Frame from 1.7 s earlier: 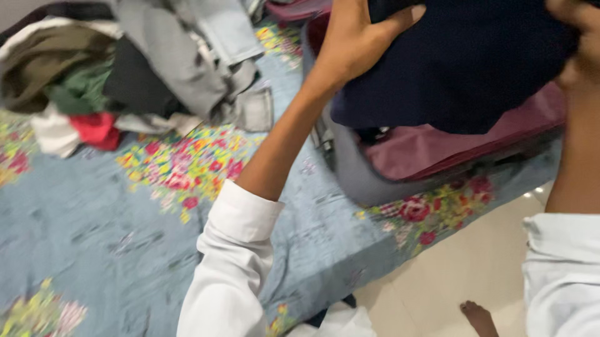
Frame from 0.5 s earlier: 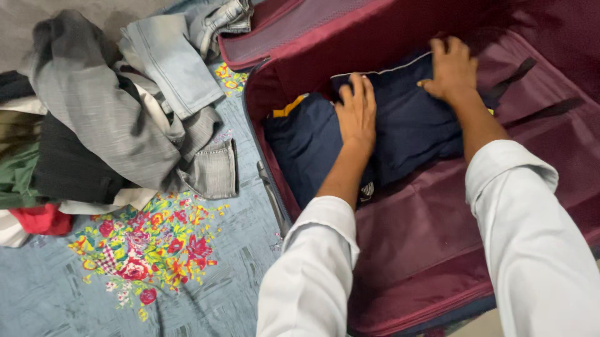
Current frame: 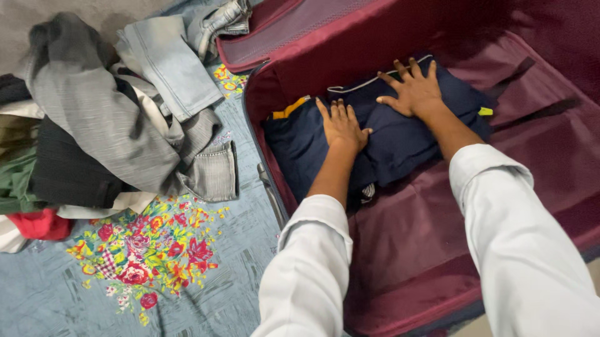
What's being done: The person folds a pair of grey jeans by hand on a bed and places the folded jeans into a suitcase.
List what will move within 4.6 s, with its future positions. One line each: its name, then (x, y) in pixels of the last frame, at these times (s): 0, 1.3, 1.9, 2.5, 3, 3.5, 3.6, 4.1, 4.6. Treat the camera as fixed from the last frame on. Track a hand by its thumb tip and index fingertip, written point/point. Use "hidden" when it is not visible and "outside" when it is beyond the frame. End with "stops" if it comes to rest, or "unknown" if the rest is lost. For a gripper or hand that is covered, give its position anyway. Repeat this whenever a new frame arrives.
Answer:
folded navy garment with white piping: (405, 126) (385, 160) stops
grey jeans: (105, 117) (105, 117) (105, 117) (135, 187) (139, 222) (181, 234) (172, 244) (190, 286) (215, 289)
left hand: (371, 130)/(349, 103) (296, 264)/(290, 245) (268, 333)/(257, 316) (203, 284)/(198, 270) outside/(188, 334) outside outside (170, 325)/(155, 297) outside
right hand: (378, 103)/(381, 73) (411, 171)/(423, 159) (223, 220)/(215, 200) (221, 283)/(222, 281) (231, 291)/(227, 289) (237, 235)/(246, 219) (241, 261)/(248, 243) outside (189, 216)/(211, 178)

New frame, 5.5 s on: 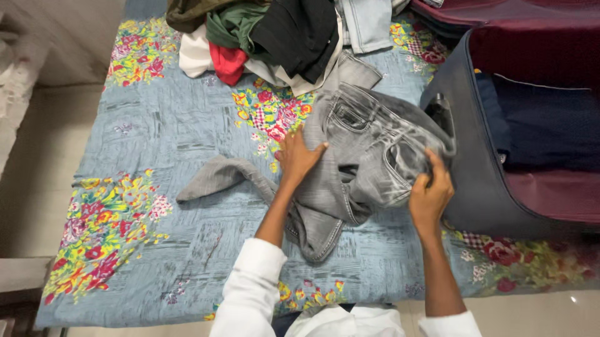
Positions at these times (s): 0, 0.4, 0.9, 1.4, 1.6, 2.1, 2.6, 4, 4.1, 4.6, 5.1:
grey jeans: (347, 168) (340, 160) (328, 181) (327, 180) (318, 172) (308, 164) (308, 182) (303, 185) (303, 185) (300, 183) (296, 184)
left hand: (324, 143)/(300, 123) (248, 127)/(226, 107) (225, 249)/(202, 248) (247, 167)/(245, 166) (198, 120)/(197, 111) (237, 180)/(232, 154) (216, 229)/(221, 209) (222, 117)/(215, 103) (217, 124)/(203, 113) (215, 134)/(187, 133) (207, 144)/(198, 150)
right hand: (427, 175)/(430, 149) (417, 190)/(426, 168) (416, 196)/(425, 176) (411, 199)/(423, 181) (411, 199)/(421, 183) (412, 206)/(422, 189) (416, 237)/(428, 221) (358, 110)/(355, 99) (353, 116)/(353, 101) (329, 148)/(333, 128) (329, 149)/(333, 128)

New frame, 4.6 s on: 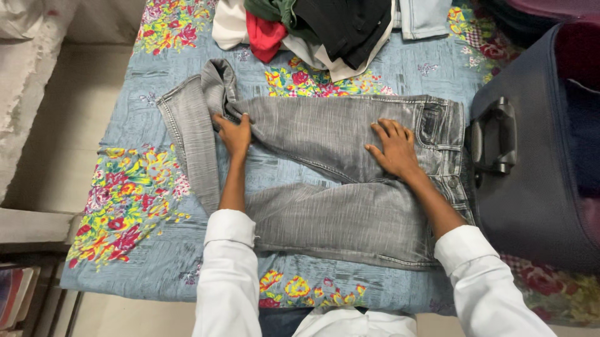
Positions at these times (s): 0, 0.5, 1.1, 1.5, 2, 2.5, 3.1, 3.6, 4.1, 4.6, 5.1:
grey jeans: (328, 178) (323, 179) (322, 178) (323, 179) (321, 179) (318, 184) (310, 180) (313, 175) (311, 170) (312, 171) (307, 169)
left hand: (245, 118)/(217, 114) (237, 128)/(226, 133) (242, 127)/(230, 126) (229, 141)/(211, 139) (183, 117)/(159, 106) (150, 128)/(143, 133) (99, 171)/(90, 161) (112, 175)/(64, 179) (123, 175)/(74, 187) (198, 118)/(178, 105) (55, 130)/(38, 115)

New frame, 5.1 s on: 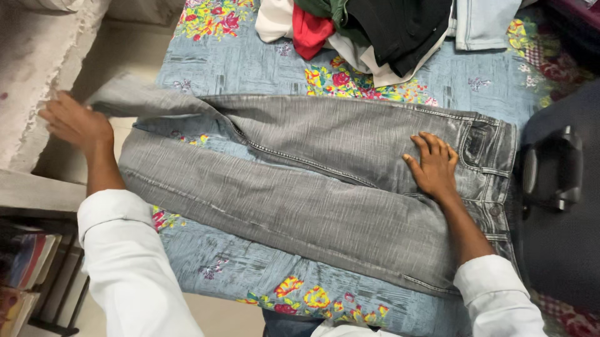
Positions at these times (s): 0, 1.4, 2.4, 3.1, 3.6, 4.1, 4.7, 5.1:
grey jeans: (337, 178) (320, 180) (277, 159) (318, 172) (333, 176) (337, 175) (346, 171) (348, 180)
left hand: (90, 114)/(74, 98) (178, 126)/(170, 111) (134, 117)/(102, 102) (234, 115)/(218, 96) (258, 121)/(247, 99) (293, 90)/(298, 83) (328, 125)/(332, 109) (331, 183)/(327, 179)
right hand: (405, 159)/(414, 137) (263, 134)/(242, 122) (208, 105)/(187, 79) (305, 129)/(304, 106) (355, 117)/(358, 97) (453, 120)/(458, 111) (430, 147)/(440, 126) (414, 204)/(422, 181)

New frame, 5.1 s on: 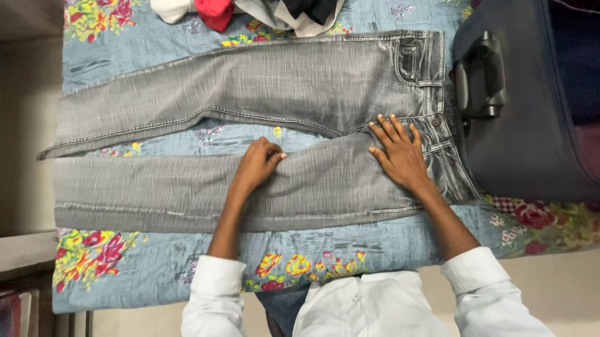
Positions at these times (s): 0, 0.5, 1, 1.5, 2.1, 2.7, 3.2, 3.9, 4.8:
grey jeans: (300, 145) (301, 143) (305, 149) (300, 149) (298, 143) (285, 145) (290, 149) (287, 148) (285, 138)
left hand: (284, 153)/(279, 150) (290, 158)/(282, 137) (322, 193)/(307, 163) (307, 153)/(304, 150) (300, 146)/(298, 137) (274, 152)/(258, 133) (235, 145)/(213, 131) (190, 122)/(165, 121) (107, 125)/(85, 119)
right hand: (370, 149)/(372, 123) (366, 159)/(370, 131) (362, 183)/(366, 152) (380, 139)/(382, 129) (383, 133)/(385, 122) (367, 169)/(370, 139) (380, 175)/(385, 150) (239, 134)/(214, 118) (229, 131)/(204, 121)

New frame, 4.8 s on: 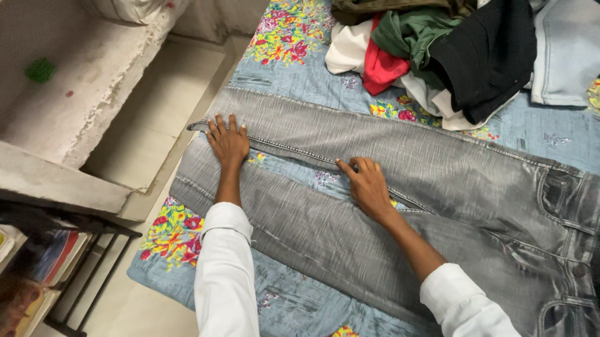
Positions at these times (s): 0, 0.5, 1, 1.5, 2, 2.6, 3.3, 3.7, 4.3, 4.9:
grey jeans: (394, 206) (390, 211) (390, 215) (392, 218) (388, 217) (387, 214) (392, 216) (397, 215) (393, 213) (391, 210)
left hand: (244, 126)/(230, 114) (257, 131)/(242, 114) (267, 133)/(252, 117) (286, 188)/(291, 180) (285, 182)/(289, 177) (296, 191)/(289, 169) (313, 203)/(300, 180) (395, 235)/(391, 209) (424, 257)/(430, 232) (424, 258)/(429, 232)
right hand: (353, 179)/(337, 161) (316, 184)/(315, 158) (316, 190)/(316, 165) (340, 203)/(339, 198) (342, 196)/(345, 192) (359, 219)/(372, 193) (419, 248)/(451, 222) (426, 251)/(453, 227) (462, 247)/(473, 228) (525, 236)/(527, 232)

